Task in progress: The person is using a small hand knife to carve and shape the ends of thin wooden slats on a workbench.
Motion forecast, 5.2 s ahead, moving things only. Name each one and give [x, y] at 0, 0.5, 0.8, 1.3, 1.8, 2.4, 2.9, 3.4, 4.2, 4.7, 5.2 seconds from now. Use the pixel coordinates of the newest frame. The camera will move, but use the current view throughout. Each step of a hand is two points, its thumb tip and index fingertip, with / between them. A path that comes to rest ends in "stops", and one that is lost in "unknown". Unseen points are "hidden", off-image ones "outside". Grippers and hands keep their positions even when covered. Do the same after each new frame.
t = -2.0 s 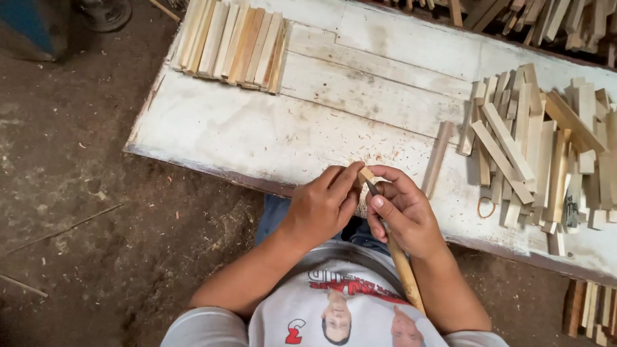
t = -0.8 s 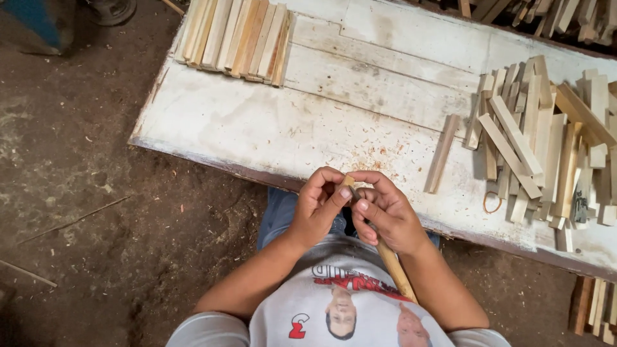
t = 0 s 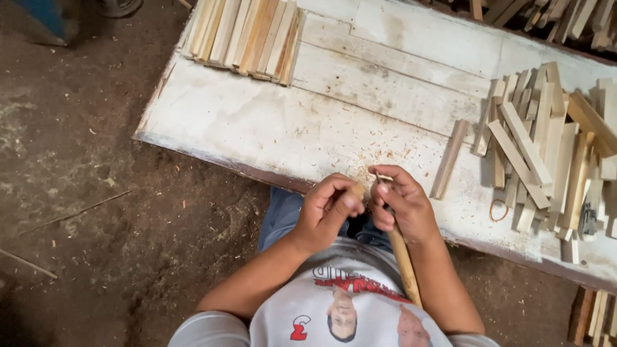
carving knife with long wooden handle: [399, 251] [388, 257] [390, 254] [383, 256] [385, 255] [395, 248] [403, 249] [397, 250] [393, 251] [395, 253] [384, 256]
yellowish wooden slat: [357, 192] [347, 184] [347, 187] [342, 186] [342, 188] [336, 211] [339, 199] [348, 178] [350, 183] [337, 178] [341, 183]
left hand: [354, 195]/[358, 192] [342, 183]/[349, 194] [338, 181]/[347, 197] [327, 173]/[339, 196] [328, 174]/[340, 201] [328, 192]/[345, 217] [315, 199]/[337, 160] [353, 189]/[355, 164] [354, 189]/[357, 167] [336, 181]/[349, 184] [345, 185]/[340, 197]
right hand: [382, 188]/[375, 171] [360, 203]/[351, 179] [364, 199]/[355, 181] [355, 205]/[346, 179] [357, 205]/[350, 185] [373, 187]/[365, 169] [374, 195]/[371, 171] [375, 191]/[370, 162] [368, 196]/[362, 173] [374, 194]/[364, 169] [356, 202]/[348, 179]

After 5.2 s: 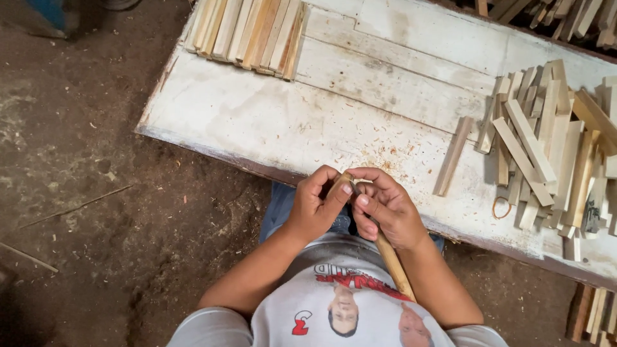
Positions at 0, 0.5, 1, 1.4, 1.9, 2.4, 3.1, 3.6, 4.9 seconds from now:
carving knife with long wooden handle: [387, 253] [386, 251] [391, 249] [392, 242] [383, 249] [388, 234] [308, 54] [330, 65] [443, 271]
yellowish wooden slat: [344, 179] [343, 181] [344, 179] [344, 193] [339, 189] [324, 219] [247, 24] [238, 24] [238, 24]
pinkish-brown wooden slat: [453, 156] [453, 156] [453, 156] [453, 156] [453, 156] [453, 156] hidden hidden [376, 177]
left hand: [347, 181]/[343, 193] [347, 182]/[344, 195] [331, 176]/[352, 185] [336, 185]/[347, 202] [329, 177]/[342, 200] [339, 181]/[343, 191] [245, 66]/[238, 59] [245, 57]/[222, 52] [385, 185]/[391, 169]
right hand: [359, 198]/[351, 175] [358, 200]/[349, 176] [364, 195]/[352, 169] [368, 184]/[360, 168] [356, 198]/[347, 177] [349, 186]/[350, 159] outside outside [434, 207]/[427, 176]

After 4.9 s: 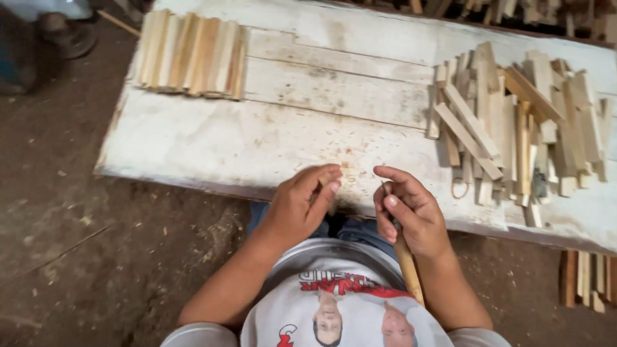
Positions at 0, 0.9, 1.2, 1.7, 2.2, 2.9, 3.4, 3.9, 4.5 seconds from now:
carving knife with long wooden handle: [405, 258] [369, 259] [381, 255] [352, 262] [355, 259] [362, 248] [355, 253] [374, 248] [353, 249]
pinkish-brown wooden slat: [329, 178] [322, 190] [311, 198] [309, 201] [305, 200] [309, 202] [301, 206] [298, 201] [304, 187]
left hand: [336, 184]/[339, 169] [324, 198]/[319, 180] [308, 204]/[319, 187] [311, 208]/[302, 201] [306, 199]/[303, 195] [303, 201]/[304, 200] [288, 197]/[298, 203] [248, 191]/[273, 195] [302, 196]/[303, 177]
right hand: [388, 198]/[377, 170] [339, 202]/[328, 185] [363, 194]/[353, 172] [321, 217]/[308, 196] [325, 213]/[313, 187] [335, 192]/[325, 177] [324, 200]/[316, 184] [341, 200]/[340, 180] [321, 198]/[314, 172]

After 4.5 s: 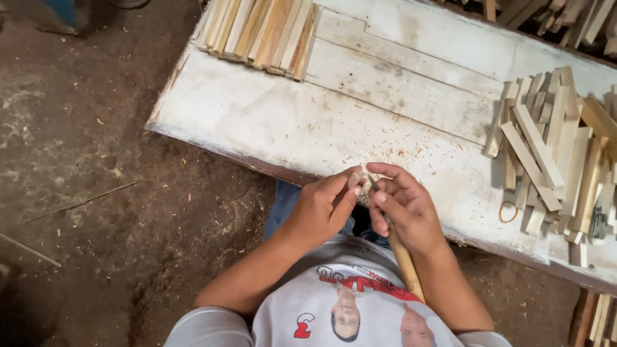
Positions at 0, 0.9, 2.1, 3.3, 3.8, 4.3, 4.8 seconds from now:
carving knife with long wooden handle: [401, 253] [395, 250] [388, 255] [384, 254] [389, 256] [389, 234] [344, 77]
pinkish-brown wooden slat: [355, 180] [354, 184] [345, 187] [340, 190] [336, 211] [332, 212] [285, 40]
left hand: [356, 190]/[359, 170] [357, 191]/[360, 180] [341, 183]/[346, 188] [335, 181]/[342, 194] [333, 179]/[346, 205] [342, 176]/[346, 185] [273, 76]/[268, 72]
right hand: [375, 195]/[371, 167] [369, 197]/[363, 172] [360, 205]/[351, 178] [355, 203]/[347, 178] [364, 203]/[353, 176] [351, 186]/[352, 158] [299, 6]/outside

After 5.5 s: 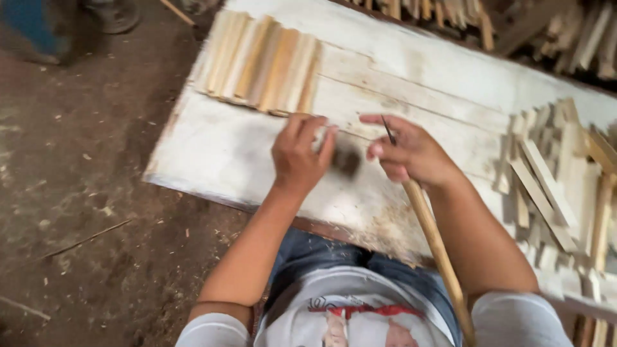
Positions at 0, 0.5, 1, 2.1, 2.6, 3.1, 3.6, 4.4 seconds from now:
carving knife with long wooden handle: [429, 227] [531, 343] outside [450, 320] [441, 316] [420, 331] [426, 324] [419, 327]
pale cream wooden slat: [542, 204] [542, 202] [582, 213] [420, 271] [401, 270] [373, 253] [370, 257] [364, 247]
left hand: [335, 128]/[326, 120] [540, 219]/[554, 218] [568, 214]/[583, 201] [408, 264]/[415, 245] [394, 261]/[398, 246] [370, 250]/[365, 250] [371, 254]/[366, 258] [354, 239]/[360, 235]
right hand: [371, 150]/[364, 119] [576, 285]/[557, 255] [580, 295]/[564, 259] [431, 244]/[424, 221] [418, 246]/[410, 225] [386, 274]/[374, 242] [393, 260]/[380, 239] [386, 267]/[373, 236]

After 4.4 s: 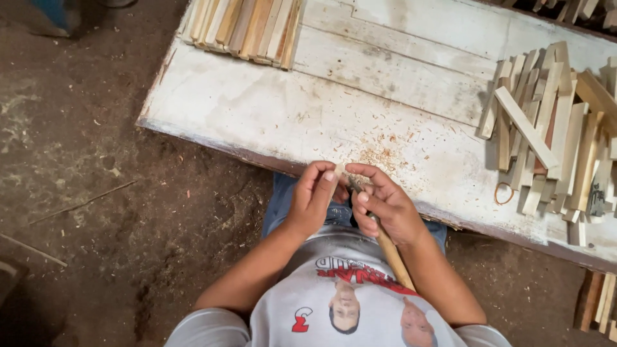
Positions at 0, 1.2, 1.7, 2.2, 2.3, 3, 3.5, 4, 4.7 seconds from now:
carving knife with long wooden handle: [389, 251] [389, 246] [395, 242] [393, 246] [392, 248] [405, 248] [387, 249] [403, 245] [385, 249]
pale cream wooden slat: [337, 176] [336, 182] [347, 198] [312, 193] [311, 196] [348, 177] [347, 173] [342, 180] [336, 179]
left hand: [330, 172]/[338, 172] [331, 176]/[346, 179] [342, 194]/[351, 207] [260, 165]/[275, 183] [260, 169]/[274, 184] [351, 189]/[351, 171] [345, 185]/[346, 165] [341, 188]/[343, 175] [341, 183]/[335, 180]
right hand: [359, 196]/[348, 169] [362, 190]/[351, 163] [369, 181]/[363, 162] [355, 202]/[351, 180] [354, 204]/[351, 176] [381, 186]/[377, 157] [359, 195]/[353, 170] [382, 181]/[373, 159] [356, 195]/[347, 178]

